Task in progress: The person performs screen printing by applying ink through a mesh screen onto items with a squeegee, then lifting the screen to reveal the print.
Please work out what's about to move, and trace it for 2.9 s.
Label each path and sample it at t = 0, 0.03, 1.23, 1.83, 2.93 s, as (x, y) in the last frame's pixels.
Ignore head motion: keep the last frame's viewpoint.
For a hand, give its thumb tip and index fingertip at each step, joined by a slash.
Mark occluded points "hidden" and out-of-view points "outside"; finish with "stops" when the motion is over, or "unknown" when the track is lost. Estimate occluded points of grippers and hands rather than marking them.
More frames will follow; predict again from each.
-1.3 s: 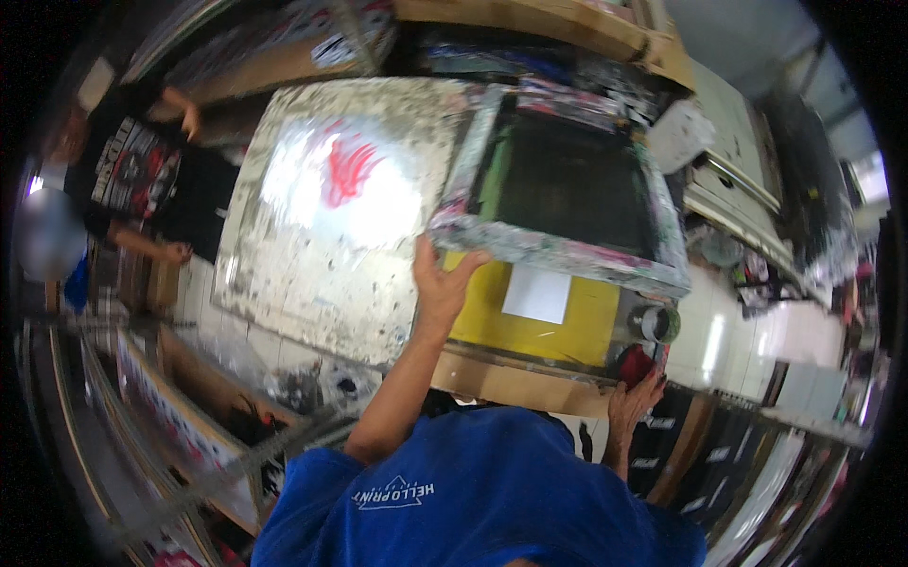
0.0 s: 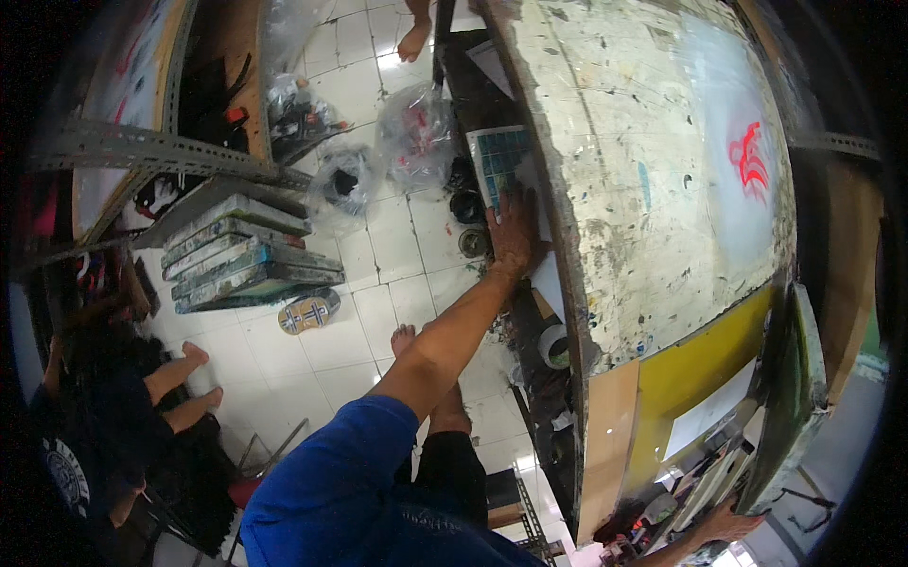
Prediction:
screen printing frame: (787, 397) (788, 389) (805, 398) (785, 398) (813, 419)
white paper sheet with smudged print: (519, 258) (519, 258) (550, 245) (511, 248) (694, 394)
left hand: (552, 231)/(528, 187) (562, 224)/(536, 183) (591, 197)/(583, 185) (492, 228)/(492, 204) (645, 359)/(670, 319)
right hand: (747, 486)/(769, 506) (748, 485)/(769, 505) (753, 496)/(777, 517) (734, 482)/(762, 502) (768, 470)/(794, 478)

